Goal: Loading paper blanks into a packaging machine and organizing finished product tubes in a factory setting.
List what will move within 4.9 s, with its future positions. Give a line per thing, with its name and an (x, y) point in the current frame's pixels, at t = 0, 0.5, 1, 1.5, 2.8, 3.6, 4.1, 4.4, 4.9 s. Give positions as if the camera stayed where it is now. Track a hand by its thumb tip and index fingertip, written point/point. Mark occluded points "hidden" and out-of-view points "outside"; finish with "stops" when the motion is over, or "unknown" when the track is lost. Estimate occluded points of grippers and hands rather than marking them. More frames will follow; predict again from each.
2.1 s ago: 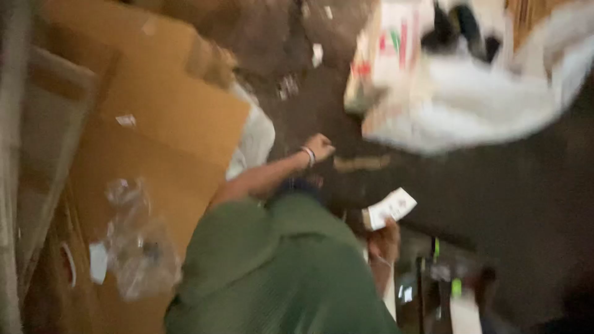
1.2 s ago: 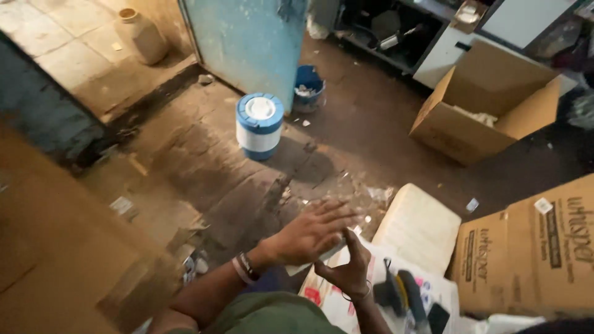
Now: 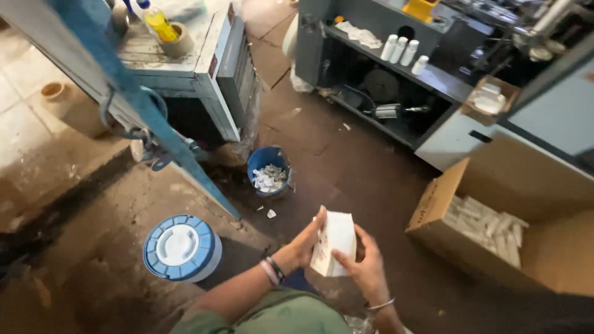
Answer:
stack of printed paper cup blanks: (334, 244) (383, 128) (367, 24) outside outside outside stops
left hand: (323, 208)/(349, 225) (395, 102)/(402, 115) outside outside outside outside outside outside outside
right hand: (336, 253)/(353, 227) (392, 88)/(382, 95) (374, 13)/(361, 21) outside outside outside outside outside outside

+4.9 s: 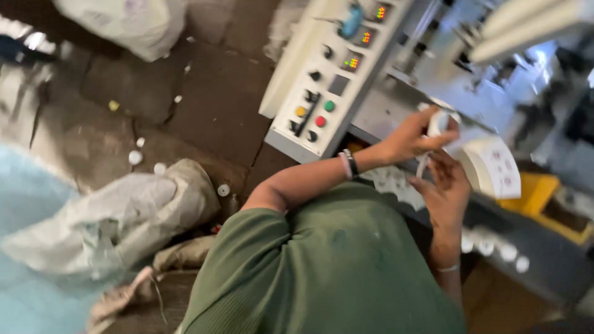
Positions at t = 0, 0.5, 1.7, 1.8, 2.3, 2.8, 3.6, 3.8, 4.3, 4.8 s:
bundle of printed paper cup blanks: (434, 133) (452, 154) (474, 156) (469, 153) (421, 133) (423, 142) (446, 145) (485, 148) (468, 142) (437, 127)
left hand: (454, 141)/(451, 132) (466, 168)/(490, 112) (490, 178)/(492, 151) (491, 174)/(488, 150) (448, 104)/(440, 90) (450, 137)/(437, 152) (425, 168)/(460, 145) (510, 156)/(527, 128) (488, 163)/(491, 135) (452, 111)/(452, 98)
right hand: (413, 178)/(433, 155) (436, 159)/(443, 154) (451, 182)/(456, 177) (453, 174)/(457, 173) (424, 167)/(429, 156) (418, 171)/(431, 170) (505, 184)/(525, 181) (455, 180)/(468, 180) (447, 173)/(454, 180) (428, 165)/(439, 155)

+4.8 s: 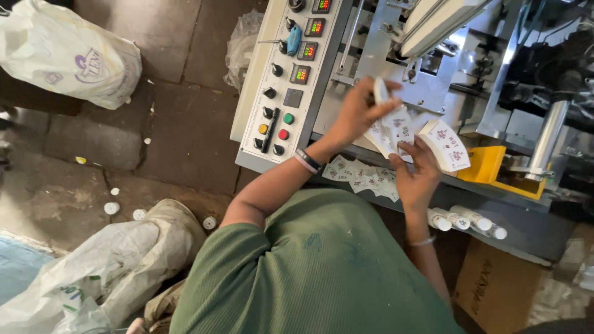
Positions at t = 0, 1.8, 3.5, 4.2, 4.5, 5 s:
bundle of printed paper cup blanks: (390, 121) (435, 99) (359, 146) (359, 146) (359, 146) (411, 130)
left hand: (396, 103)/(394, 92) (453, 104)/(454, 83) (423, 113)/(422, 87) (423, 126)/(426, 117) (450, 123)/(448, 106) (431, 142)/(428, 125)

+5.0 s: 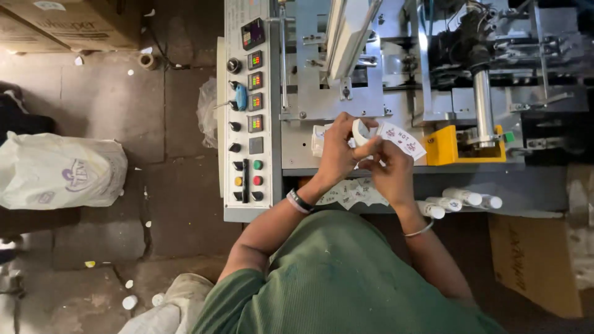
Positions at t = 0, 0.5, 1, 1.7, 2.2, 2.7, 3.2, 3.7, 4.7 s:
bundle of printed paper cup blanks: (360, 135) (330, 140) (343, 142) (347, 147) (354, 133) (361, 145) (329, 136) (340, 143) (335, 161)
left hand: (379, 141)/(372, 126) (322, 115)/(317, 109) (338, 138)/(339, 149) (344, 168)/(363, 150) (368, 132)/(363, 110) (375, 144)/(375, 127) (310, 119)/(312, 113) (326, 135)/(328, 143) (327, 150)/(324, 131)
right hand: (370, 157)/(370, 153) (349, 156)/(351, 145) (348, 176)/(351, 171) (405, 165)/(412, 155) (357, 178)/(362, 158) (368, 172)/(373, 168) (353, 163)/(359, 149) (336, 177)/(343, 170) (339, 170)/(331, 172)

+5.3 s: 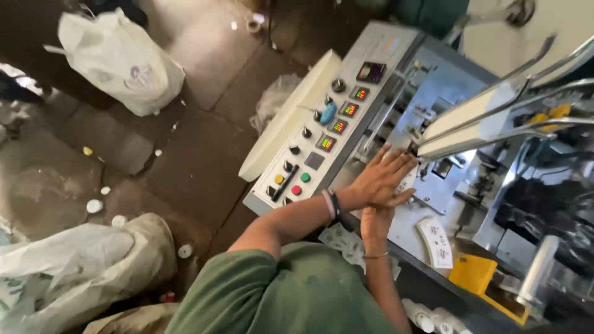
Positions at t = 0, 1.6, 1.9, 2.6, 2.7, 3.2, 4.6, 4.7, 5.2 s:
bundle of printed paper cup blanks: (404, 181) (388, 201) (383, 191) (385, 196) (389, 206) (397, 225) (380, 249) (367, 256) (370, 205)
left hand: (412, 192)/(414, 159) (358, 206)/(381, 175) (358, 199)/(380, 173) (380, 157)/(384, 167) (384, 166)/(388, 176) (392, 173)/(396, 195) (399, 198)/(391, 227) (402, 206)/(393, 236) (398, 165)/(378, 176)

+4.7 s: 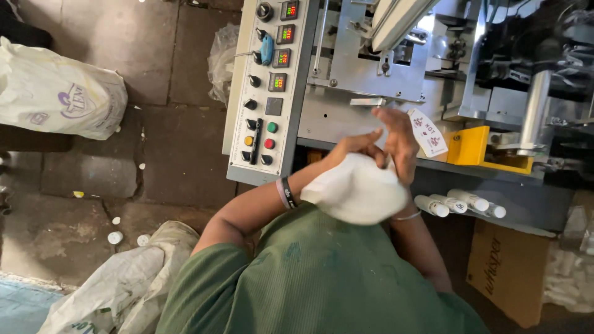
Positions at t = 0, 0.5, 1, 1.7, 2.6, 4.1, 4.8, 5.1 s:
bundle of printed paper cup blanks: (357, 189) (346, 138) (376, 68) (352, 128) (398, 121) hidden hidden hidden
thin bunch of printed paper cup blanks: hidden hidden hidden hidden hidden (443, 111) (374, 125) (373, 127)
left hand: (376, 125)/(378, 160) (353, 83)/(342, 105) (397, 120)/(383, 74) (337, 151)/(344, 111) (347, 125)/(350, 86) (406, 136)/(413, 107) (385, 119)/(387, 129) (375, 126)/(373, 103)
right hand: (398, 144)/(377, 115) (341, 158)/(348, 140) (360, 112)/(355, 100) (362, 137)/(374, 114) (418, 137)/(443, 109) (424, 145)/(429, 134) (382, 152)/(387, 150) (376, 149)/(380, 134)

